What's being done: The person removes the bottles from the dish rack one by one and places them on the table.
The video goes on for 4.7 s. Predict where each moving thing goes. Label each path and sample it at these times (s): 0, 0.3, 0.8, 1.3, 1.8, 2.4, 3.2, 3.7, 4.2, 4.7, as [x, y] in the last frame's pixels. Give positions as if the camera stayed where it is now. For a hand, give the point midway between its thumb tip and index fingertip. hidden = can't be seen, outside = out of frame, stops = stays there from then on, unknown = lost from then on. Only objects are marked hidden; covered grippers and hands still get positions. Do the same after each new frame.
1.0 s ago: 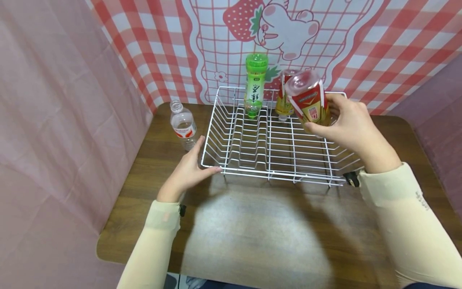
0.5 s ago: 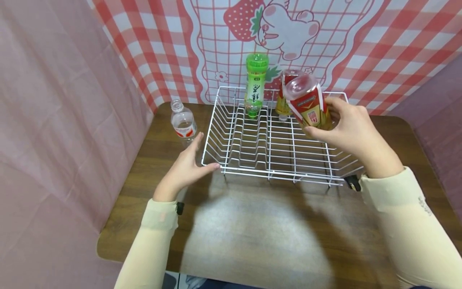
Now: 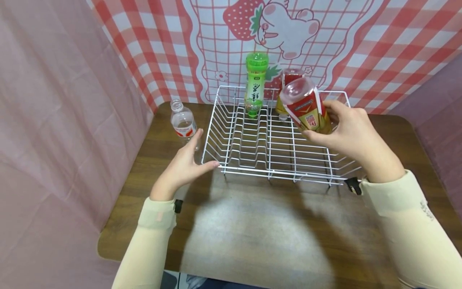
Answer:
red and yellow labeled plastic bottle: [307, 108] [305, 112] [301, 117] [297, 123] [294, 129] [291, 134] [285, 144] [281, 148] [278, 151] [276, 154]
left hand: [214, 145] [214, 143] [216, 142] [217, 141] [220, 139] [223, 138] [229, 139] [233, 142] [235, 143] [240, 144]
right hand: [314, 123] [313, 125] [310, 129] [305, 134] [302, 138] [299, 143] [296, 153] [291, 156] [290, 158] [287, 160]

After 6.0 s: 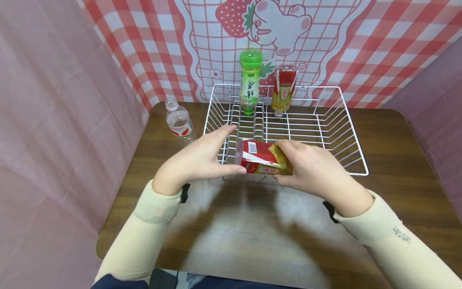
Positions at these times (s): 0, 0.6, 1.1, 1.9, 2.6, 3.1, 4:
red and yellow labeled plastic bottle: [266, 158] [263, 159] [262, 160] [261, 161] [261, 162] [258, 160] [251, 158]
left hand: [244, 146] [251, 153] [257, 157] [260, 168] [257, 168] [252, 165] [245, 163]
right hand: [279, 162] [278, 164] [275, 164] [273, 167] [272, 166] [270, 162] [279, 152]

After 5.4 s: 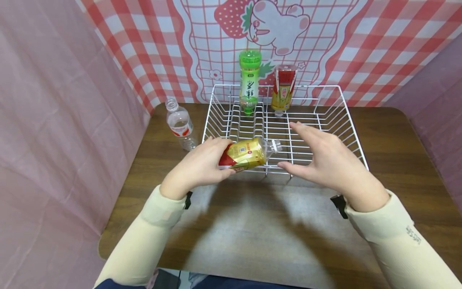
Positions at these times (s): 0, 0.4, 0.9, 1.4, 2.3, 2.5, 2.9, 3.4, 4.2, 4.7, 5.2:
red and yellow labeled plastic bottle: [243, 154] [240, 153] [235, 150] [229, 146] [215, 141] [211, 141] [201, 140] [191, 139] [184, 141] [180, 143] [176, 144]
left hand: [239, 158] [235, 159] [230, 155] [226, 154] [215, 150] [212, 150] [205, 145] [195, 146] [187, 148] [185, 149] [182, 147]
right hand: [288, 145] [289, 146] [291, 145] [293, 144] [301, 145] stops

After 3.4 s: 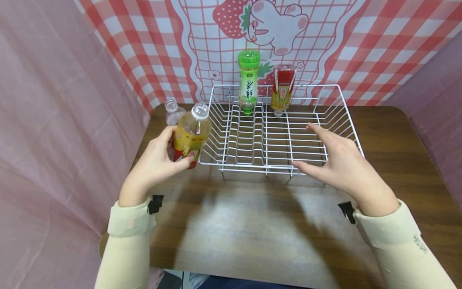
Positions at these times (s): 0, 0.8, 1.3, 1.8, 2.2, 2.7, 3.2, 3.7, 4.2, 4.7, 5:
red and yellow labeled plastic bottle: [191, 139] [183, 142] [179, 143] [175, 144] [174, 145] [172, 148] [172, 149] [173, 150] [175, 151] stops
left hand: [194, 146] [187, 148] [185, 149] [181, 147] [181, 147] [180, 151] [180, 153] [180, 154] stops

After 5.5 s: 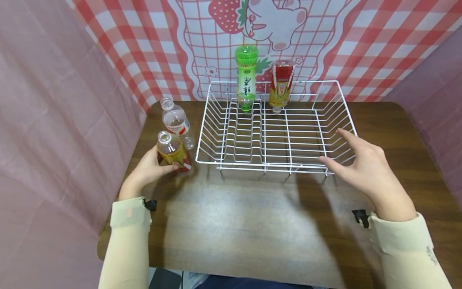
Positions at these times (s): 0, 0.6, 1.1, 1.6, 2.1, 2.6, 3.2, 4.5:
red and yellow labeled plastic bottle: [174, 153] [175, 152] [177, 154] [178, 154] [177, 155] [177, 155] [186, 159] [186, 159]
left hand: [181, 156] [182, 156] [182, 157] [184, 158] [184, 159] [181, 157] [174, 150] [165, 130]
right hand: [332, 144] [337, 147] [340, 147] [340, 147] [342, 148] [342, 147] [345, 148] [355, 151]

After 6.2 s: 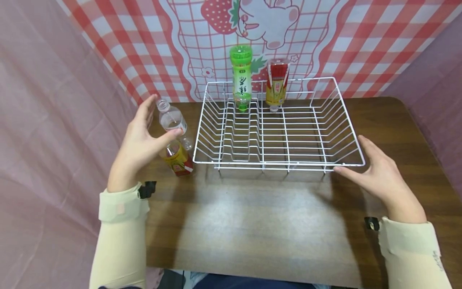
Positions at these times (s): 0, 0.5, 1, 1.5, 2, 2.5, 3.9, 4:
left hand: [173, 113] [185, 112] [199, 110] [212, 105] [220, 100] [227, 91] [238, 85] [238, 84]

